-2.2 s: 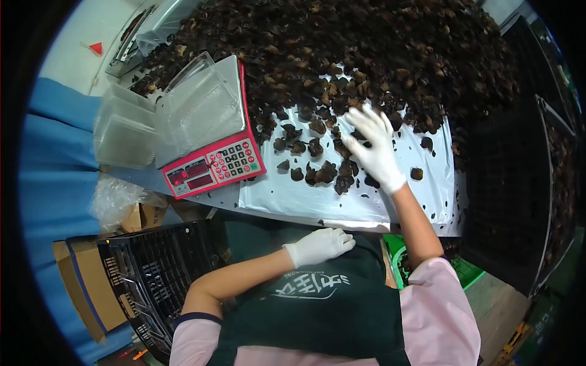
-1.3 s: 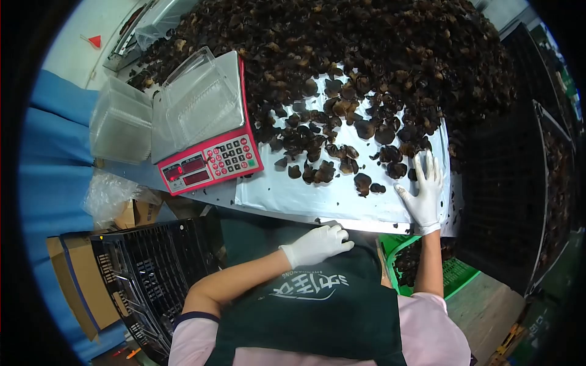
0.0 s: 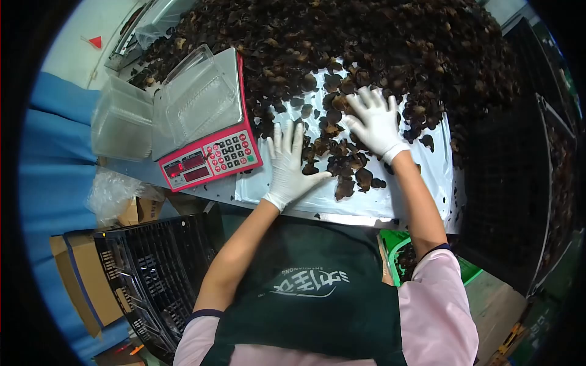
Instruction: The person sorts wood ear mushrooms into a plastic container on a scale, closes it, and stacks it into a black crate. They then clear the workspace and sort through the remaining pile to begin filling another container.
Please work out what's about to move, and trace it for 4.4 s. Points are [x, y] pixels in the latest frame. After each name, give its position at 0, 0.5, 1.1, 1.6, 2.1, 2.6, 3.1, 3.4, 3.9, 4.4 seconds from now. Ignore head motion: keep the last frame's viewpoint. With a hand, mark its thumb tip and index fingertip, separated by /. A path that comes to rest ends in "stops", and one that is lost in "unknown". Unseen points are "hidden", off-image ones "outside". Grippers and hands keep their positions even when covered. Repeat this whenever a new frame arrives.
left hand: [326, 174]/[297, 125] [325, 198]/[310, 163] [322, 205]/[298, 158] [334, 136]/[340, 108] [330, 111]/[328, 95] [306, 101]/[301, 86] [347, 128]/[341, 105] [337, 205]/[339, 176] [309, 104]/[302, 84] [338, 212]/[343, 183]
right hand: [347, 121]/[354, 97] [322, 131]/[322, 121] [436, 224]/[450, 202] [357, 145]/[361, 119] [367, 102]/[375, 82] [370, 115]/[372, 112] [391, 128]/[407, 104] [340, 191]/[342, 164] [404, 110]/[421, 95] [350, 209]/[349, 181]

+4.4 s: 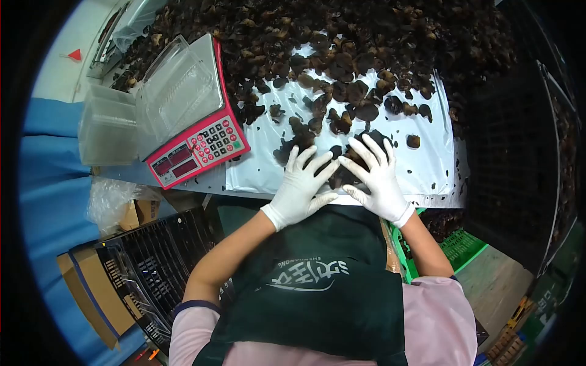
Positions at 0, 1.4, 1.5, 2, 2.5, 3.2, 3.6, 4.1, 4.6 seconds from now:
brown wood ear mushroom piece: hidden [395, 153] [434, 196] hidden hidden hidden hidden hidden hidden
left hand: [334, 193]/[336, 161] [284, 182]/[267, 136] [283, 186]/[266, 135] [329, 179]/[313, 118] [302, 139]/[296, 67] [312, 139]/[312, 77] [313, 139]/[310, 81] [310, 137]/[315, 65] [311, 139]/[323, 70]
right hand: [347, 189]/[343, 158] [398, 167]/[407, 150] [432, 207]/[442, 187] [348, 176]/[388, 122] [383, 138]/[421, 89] [341, 104]/[350, 65] [333, 65]/[338, 64] [408, 183]/[442, 131] [359, 139]/[380, 77]

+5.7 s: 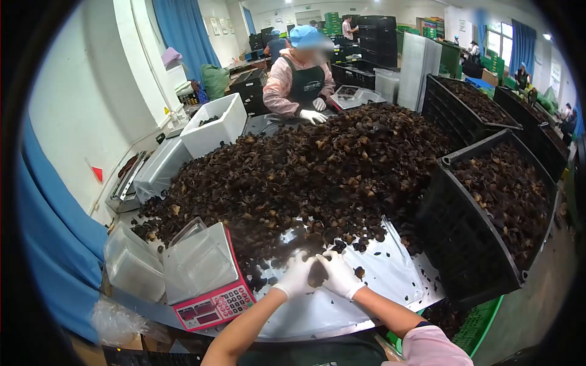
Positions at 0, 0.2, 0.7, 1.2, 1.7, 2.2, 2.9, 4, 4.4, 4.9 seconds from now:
large handful of wood ear mushrooms: [317, 271] [317, 267] [256, 251] [203, 266] stops
small handful of wood ear mushrooms: hidden hidden hidden hidden [314, 272] [322, 260] [197, 262] [206, 259] hidden hidden
left hand: [314, 287]/[316, 260] [314, 278]/[313, 258] [246, 260]/[242, 243] [187, 273]/[180, 246] [216, 306]/[209, 297] [266, 324]/[261, 316] [267, 331]/[263, 326] [274, 332]/[270, 325] [272, 332]/[269, 326] [200, 331]/[195, 325]
right hand: [324, 280]/[319, 256] [321, 276]/[316, 255] [254, 262]/[242, 242] [238, 257]/[225, 237] [313, 290]/[318, 258] [318, 267]/[317, 262] [191, 269]/[182, 258] [300, 272]/[293, 262] [239, 258]/[233, 249] [248, 236]/[245, 228]

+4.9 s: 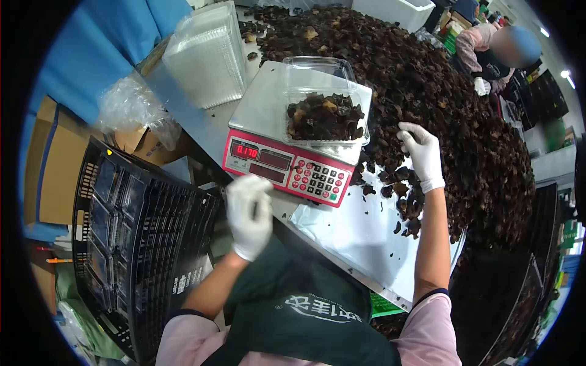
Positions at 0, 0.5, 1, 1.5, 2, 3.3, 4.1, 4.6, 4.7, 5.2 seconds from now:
clear plastic clamshell container: [323, 107] [326, 105] [328, 119] [327, 116] [325, 116] [319, 109] [287, 153] [113, 198] [96, 194] [131, 202]
large handful of wood ear mushrooms: [324, 118] [324, 118] [332, 116] [329, 123] [328, 124] [321, 127] [285, 153] [126, 205] [90, 199] [132, 202]
left hand: [261, 196]/[264, 186] [256, 127]/[253, 112] [280, 131]/[296, 140] [281, 131]/[294, 137] [251, 132]/[266, 129] [272, 147]/[291, 150] [241, 196]/[235, 183] [72, 234]/[72, 216] [64, 221]/[65, 207] [111, 211]/[112, 209]
right hand: [400, 136]/[400, 126] [358, 73]/[364, 70] [383, 123]/[380, 117] [374, 131]/[370, 119] [393, 118]/[392, 117] [372, 67]/[364, 61] [337, 187]/[337, 178] [214, 259]/[201, 226] [238, 245]/[226, 219] [338, 230]/[333, 226]

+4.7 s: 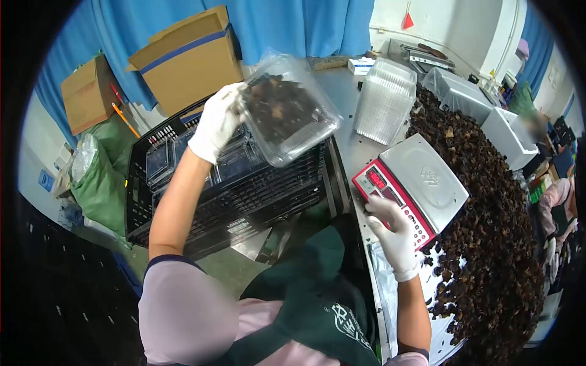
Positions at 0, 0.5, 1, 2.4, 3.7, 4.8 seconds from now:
clear plastic clamshell container: [286, 110] [275, 141] hidden hidden hidden hidden
large handful of wood ear mushrooms: [279, 107] [276, 142] hidden hidden hidden hidden
left hand: [238, 92]/[247, 88] [255, 131]/[253, 130] [383, 85]/[384, 80] [469, 248]/[473, 233] [395, 313]/[416, 306] [392, 311]/[422, 286]
right hand: [369, 220]/[373, 201] [396, 273]/[394, 268] [390, 275]/[391, 272] [479, 311]/[489, 315] [410, 335]/[430, 328] [413, 354]/[437, 357]

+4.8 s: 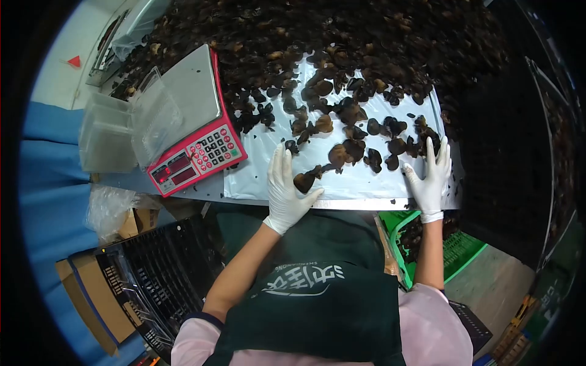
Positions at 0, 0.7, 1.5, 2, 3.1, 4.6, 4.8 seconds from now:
left hand: [318, 188]/[287, 150] [316, 188]/[286, 152] [317, 186]/[288, 150] [316, 185]/[291, 151] [290, 105]/[294, 99] [321, 207]/[320, 184] [320, 202]/[308, 170]
right hand: [404, 165]/[428, 136] [429, 177]/[435, 167] [359, 145]/[368, 122] [350, 162]/[352, 145] [353, 180]/[356, 171] [348, 192]/[351, 155] [362, 188]/[389, 146]

